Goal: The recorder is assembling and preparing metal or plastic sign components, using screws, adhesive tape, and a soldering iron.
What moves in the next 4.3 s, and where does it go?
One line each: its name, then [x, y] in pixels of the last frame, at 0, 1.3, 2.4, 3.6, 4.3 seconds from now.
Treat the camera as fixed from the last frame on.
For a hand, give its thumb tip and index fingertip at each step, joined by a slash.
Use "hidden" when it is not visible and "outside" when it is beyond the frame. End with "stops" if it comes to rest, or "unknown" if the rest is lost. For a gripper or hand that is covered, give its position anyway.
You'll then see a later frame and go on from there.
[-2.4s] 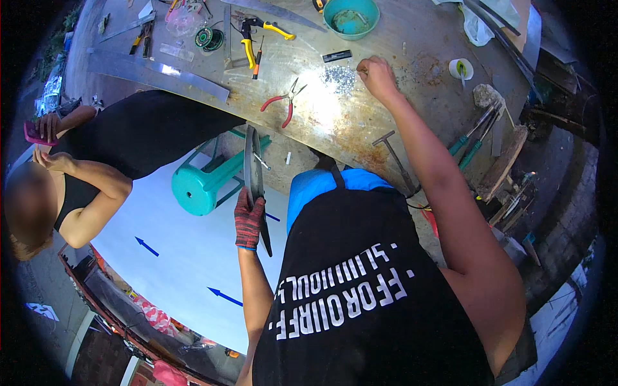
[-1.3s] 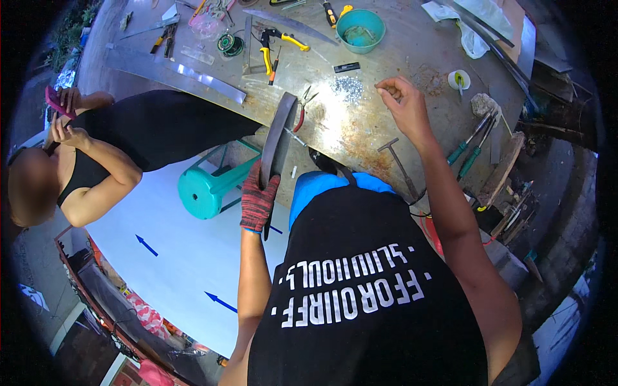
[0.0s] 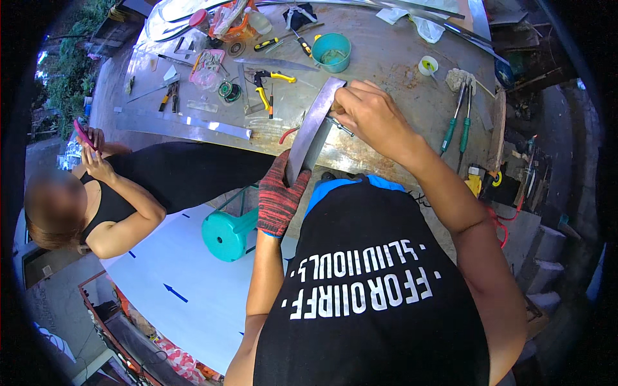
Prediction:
curved metal sign channel piece: [310, 130] [266, 96] [285, 78] [293, 71] [290, 72]
thin metal applicator strip: [432, 73] [430, 75] [425, 63] [368, 59] [365, 57]
left hand: [307, 174]/[294, 152] [271, 146]/[251, 125] [282, 127]/[265, 105] stops
right hand: [340, 115]/[347, 107] [422, 82]/[434, 73] [451, 90]/[449, 78] [388, 79]/[384, 64] [386, 77]/[380, 64]

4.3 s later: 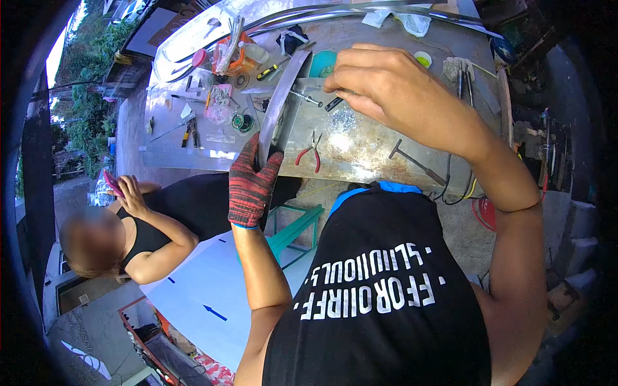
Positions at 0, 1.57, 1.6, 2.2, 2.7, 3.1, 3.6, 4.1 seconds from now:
curved metal sign channel piece: [280, 104] [278, 103] [277, 103] [269, 114] [266, 114] [278, 103] [308, 69] [304, 78]
thin metal applicator strip: [319, 87] [323, 83] [329, 80] [433, 64] [428, 65] [431, 53] [387, 43] [355, 55]
left hand: [278, 156]/[263, 135] [278, 155]/[260, 134] [278, 155]/[260, 134] [269, 158]/[255, 140] [267, 156]/[253, 140] [280, 143]/[268, 127] [304, 120]/[288, 99] [299, 132]/[281, 107]
right hand: [346, 97]/[339, 87] [356, 93]/[350, 80] [359, 91]/[353, 79] [438, 68]/[437, 63] [430, 68]/[429, 65] [441, 60]/[440, 56] [426, 60]/[417, 48] [392, 75]/[382, 57]

